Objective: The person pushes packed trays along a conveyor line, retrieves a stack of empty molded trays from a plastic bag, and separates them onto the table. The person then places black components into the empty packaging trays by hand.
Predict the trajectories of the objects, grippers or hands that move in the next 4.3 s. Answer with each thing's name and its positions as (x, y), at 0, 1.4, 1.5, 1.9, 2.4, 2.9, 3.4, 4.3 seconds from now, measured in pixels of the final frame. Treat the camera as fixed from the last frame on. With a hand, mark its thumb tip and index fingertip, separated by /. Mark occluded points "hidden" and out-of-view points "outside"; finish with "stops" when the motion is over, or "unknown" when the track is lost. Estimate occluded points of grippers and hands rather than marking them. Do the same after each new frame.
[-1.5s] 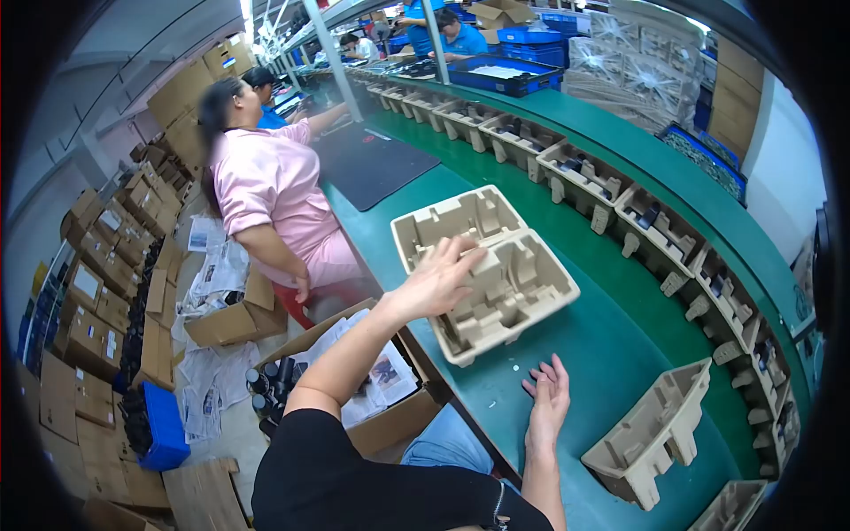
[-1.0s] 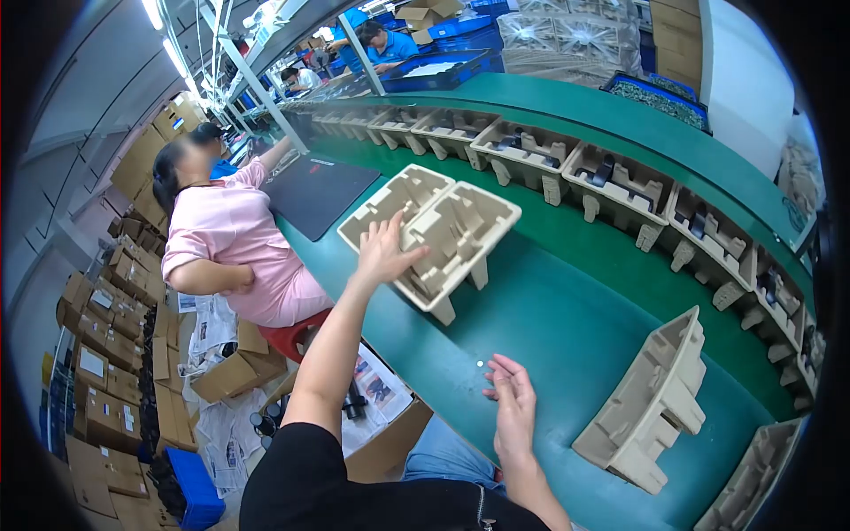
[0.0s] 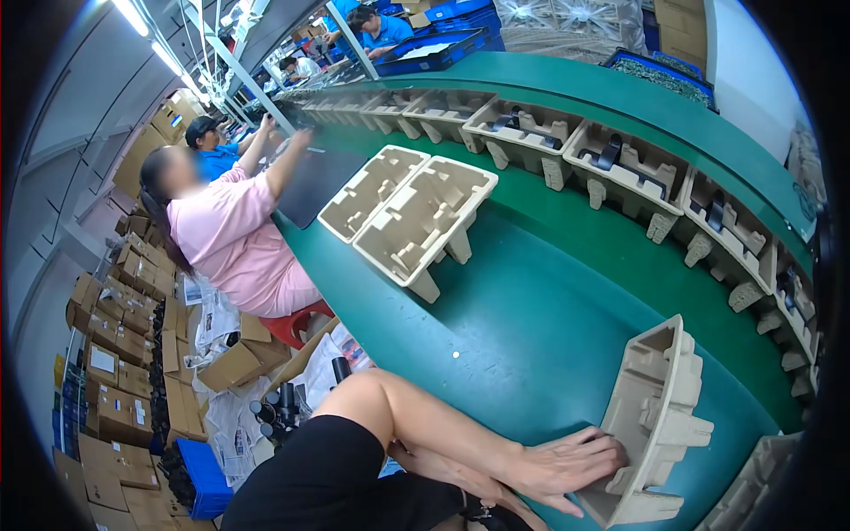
beige molded pulp tray: (647, 422) (474, 255) stops
left hand: (574, 511)/(609, 471) (418, 183)/(396, 163) (418, 191)/(399, 163) (411, 191)/(396, 159) (405, 190)/(393, 157) (401, 189)/(388, 156) (395, 188)/(380, 155) (380, 191)/(366, 160)
right hand: (389, 441)/(394, 433) (381, 403)/(385, 386) (382, 400)/(385, 382) (380, 390)/(385, 372) (397, 381)/(402, 360) (411, 339)/(477, 306) (455, 285)/(498, 265) (459, 264)/(475, 240)

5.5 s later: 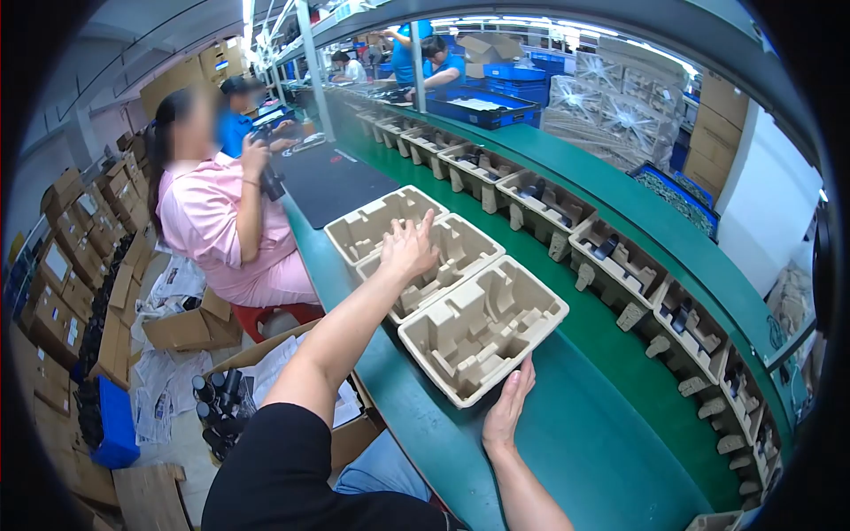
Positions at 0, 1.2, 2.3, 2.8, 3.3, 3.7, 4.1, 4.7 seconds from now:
black cylindrical component: hidden hidden hidden (306, 181) (306, 181) (319, 177) (318, 148) (371, 195)
left hand: (433, 249)/(428, 210) (431, 246)/(427, 206) (428, 243)/(423, 206) (429, 241)/(421, 209) (337, 172)/(323, 150) (338, 181)/(325, 167) (315, 166)/(306, 157) (357, 207)/(351, 188)

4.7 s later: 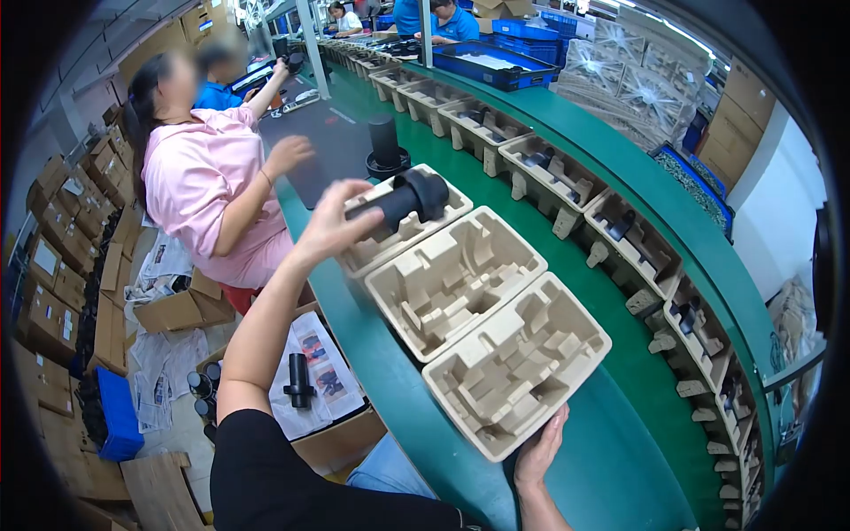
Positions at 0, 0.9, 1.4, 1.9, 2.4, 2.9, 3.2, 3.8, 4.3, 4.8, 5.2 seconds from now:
beige molded pulp tray: hidden hidden hidden hidden hidden hidden outside outside (630, 521) (625, 466) (616, 457)
beige molded pulp tray: hidden hidden hidden hidden hidden hidden outside outside outside (618, 513) (611, 510)
black cylindrical component: (397, 203) (383, 191) stops
black cylindrical component: (385, 149) (386, 156) (387, 122) (443, 238) (428, 232) stops
left hand: (374, 213)/(365, 183) (394, 137)/(380, 108) (389, 119)/(368, 101) (425, 269)/(413, 237) (433, 228)/(414, 193) (429, 235)/(421, 196) (421, 234)/(424, 198) (585, 470)/(619, 423) outside/(620, 526) (559, 523)/(541, 508) (545, 520)/(529, 502)
right hand: (558, 417)/(554, 391) (542, 403)/(545, 383) (538, 394)/(538, 377) (522, 376)/(526, 360) (514, 368)/(521, 348) (507, 364)/(516, 345) (501, 356)/(518, 340) unknown

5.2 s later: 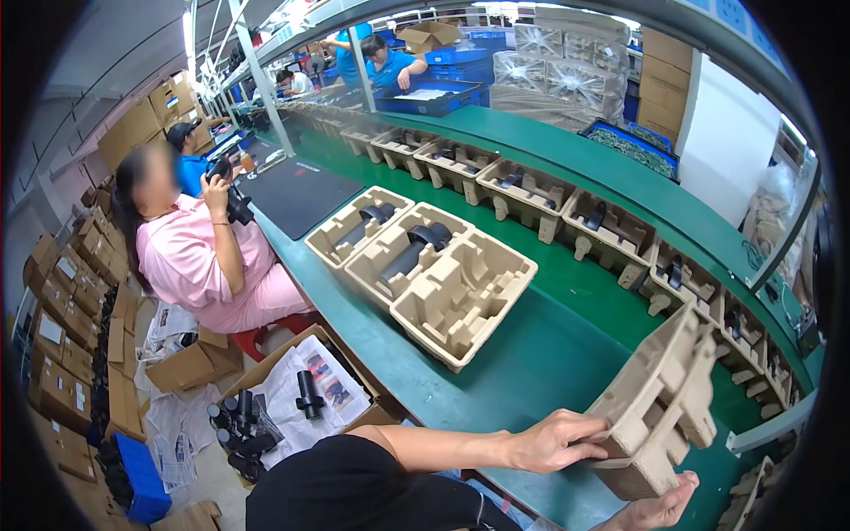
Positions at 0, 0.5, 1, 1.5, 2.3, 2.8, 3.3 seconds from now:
beige molded pulp tray: (643, 385) (630, 386) (594, 311) (551, 332) stops
beige molded pulp tray: (660, 435) (650, 441) (689, 422) (669, 416) (591, 321) (591, 321) hidden
black cylindrical component: hidden hidden hidden (312, 206) (312, 206) (305, 197) (303, 169)
black cylindrical component: hidden hidden hidden (344, 180) (344, 180) (340, 178) (348, 122)
left hand: (602, 452)/(581, 441) (606, 435)/(593, 427) (582, 388)/(583, 376) (483, 383)/(512, 359) (323, 177)/(319, 158) (306, 204)/(313, 182) (298, 192)/(292, 175)
right hand: (691, 488)/(673, 482) (698, 466)/(672, 468) (707, 484)/(698, 463) (686, 470)/(699, 456) (690, 331)/(716, 305) (337, 161)/(361, 139) (358, 133)/(362, 111)

